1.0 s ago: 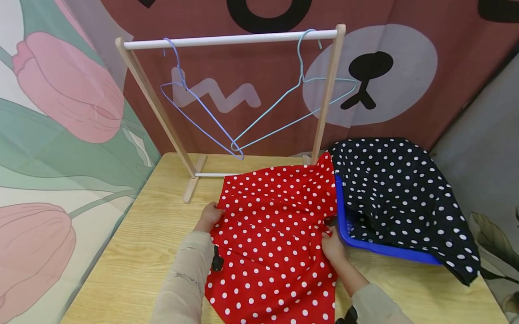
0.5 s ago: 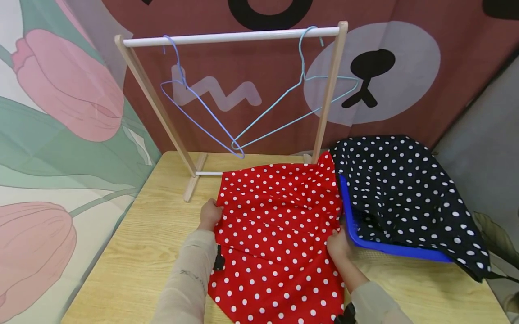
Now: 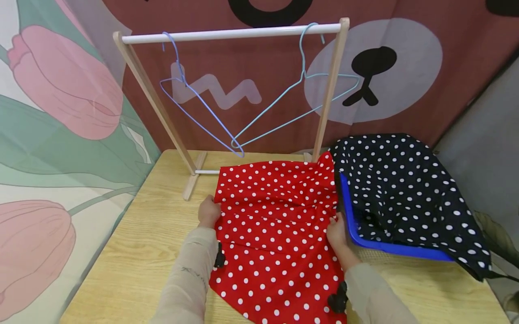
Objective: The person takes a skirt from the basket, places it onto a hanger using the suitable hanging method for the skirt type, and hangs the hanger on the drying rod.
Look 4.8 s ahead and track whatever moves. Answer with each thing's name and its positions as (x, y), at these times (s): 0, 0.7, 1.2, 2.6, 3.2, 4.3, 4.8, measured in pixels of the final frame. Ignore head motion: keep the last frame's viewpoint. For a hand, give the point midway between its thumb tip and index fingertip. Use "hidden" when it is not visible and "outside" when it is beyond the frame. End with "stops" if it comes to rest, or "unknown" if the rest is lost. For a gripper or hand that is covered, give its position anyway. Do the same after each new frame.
left hand: (219, 203) (221, 221) (220, 219) (216, 142) (220, 128) (215, 123) (211, 124)
right hand: (334, 216) (335, 213) (326, 211) (255, 277) (257, 273) (259, 256) (255, 262)

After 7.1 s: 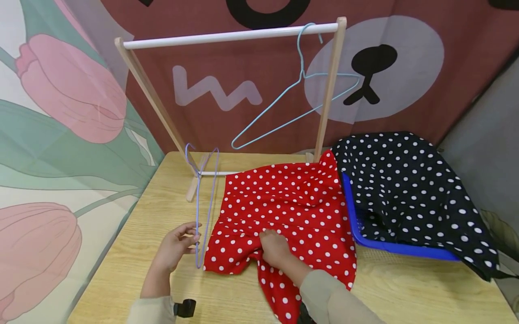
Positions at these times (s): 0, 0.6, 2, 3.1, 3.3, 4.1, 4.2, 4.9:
red polka-dot skirt: (285, 225) (288, 222) (294, 215) (290, 218) stops
purple wire hanger: (205, 202) (208, 209) (215, 215) stops
left hand: (200, 231) (203, 239) (212, 248) (219, 250) (218, 249) (220, 244) (221, 245) (219, 241)
right hand: (263, 247) (271, 235) (286, 216) (271, 227) (271, 228) stops

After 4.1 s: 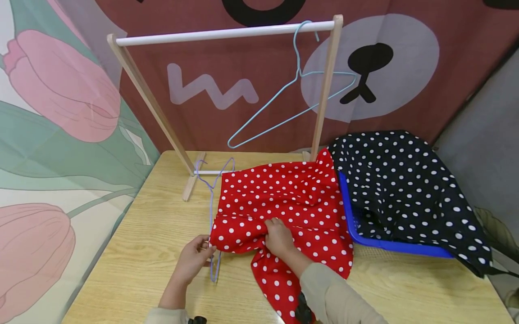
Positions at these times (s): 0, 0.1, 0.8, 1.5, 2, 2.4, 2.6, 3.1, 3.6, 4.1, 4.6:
purple wire hanger: (216, 213) (215, 213) (215, 214) (213, 214) (215, 213) (228, 214) (234, 214) (240, 214) (243, 216) (245, 217) (247, 220)
left hand: (217, 244) (217, 245) (215, 241) (213, 242) (215, 241) (228, 248) (233, 250) (239, 252) stops
right hand: (266, 230) (266, 230) (266, 230) (266, 232) (265, 236) (265, 239) (264, 243) (262, 249) (259, 253) (255, 221) (255, 209)

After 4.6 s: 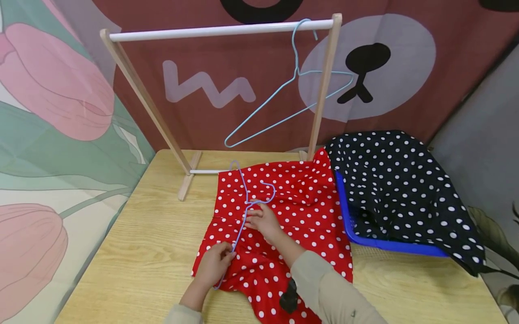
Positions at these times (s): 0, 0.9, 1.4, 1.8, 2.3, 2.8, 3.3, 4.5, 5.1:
red polka-dot skirt: (282, 229) (281, 229) (281, 230) (281, 230) (276, 234) (273, 236) (271, 235) (262, 233) (262, 234)
purple wire hanger: (243, 220) (241, 224) (241, 224) (245, 226) (251, 225) (256, 223) (262, 221) (279, 221) (279, 222)
left hand: (236, 254) (216, 222) (218, 219) (218, 213) (217, 208) (216, 202) (212, 198) (201, 198) (199, 207)
right hand: (252, 209) (248, 211) (245, 214) (249, 212) (254, 210) (261, 207) (266, 206) (283, 204) (282, 205)

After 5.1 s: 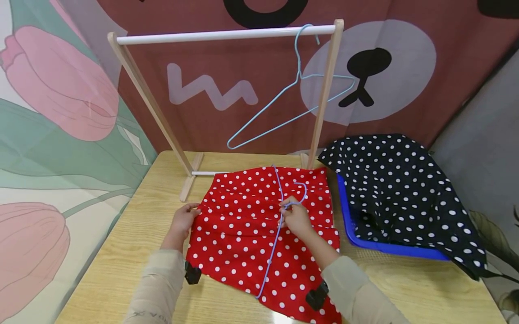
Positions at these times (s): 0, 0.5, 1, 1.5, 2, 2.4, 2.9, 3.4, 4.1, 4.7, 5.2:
purple wire hanger: (280, 224) (280, 224) (277, 224) (274, 223) (270, 221) (267, 220) (263, 220) (258, 220) (247, 221) (236, 214) (225, 208)
left hand: (200, 208) (202, 216) (205, 227) (216, 236) (240, 247) (257, 259) (257, 267) (255, 268) (243, 267) (232, 257) (222, 251)
right hand: (283, 207) (284, 207) (280, 207) (276, 204) (272, 201) (271, 200) (267, 197) (262, 197) (283, 202) (320, 209) (355, 213)

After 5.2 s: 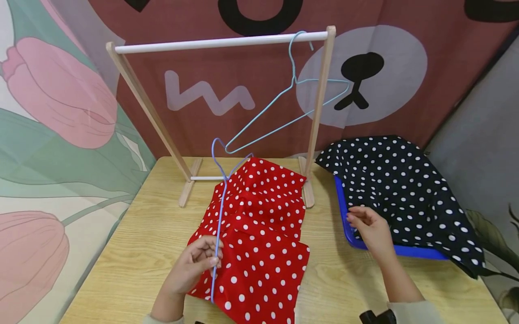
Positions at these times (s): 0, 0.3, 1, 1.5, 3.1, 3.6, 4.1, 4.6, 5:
red polka-dot skirt: (253, 238) (245, 237) (238, 235) (233, 230) (217, 213) (215, 209) (213, 201) (211, 196) (210, 192)
purple wire hanger: (224, 212) (216, 209) (208, 204) (201, 194) (182, 172) (176, 167) (172, 161) (168, 154) (165, 150)
left hand: (221, 254) (216, 249) (208, 240) (204, 232) (186, 209) (180, 201) (178, 191) (176, 181) (175, 173)
right hand: (353, 214) (365, 217) (406, 226) (439, 233) unknown

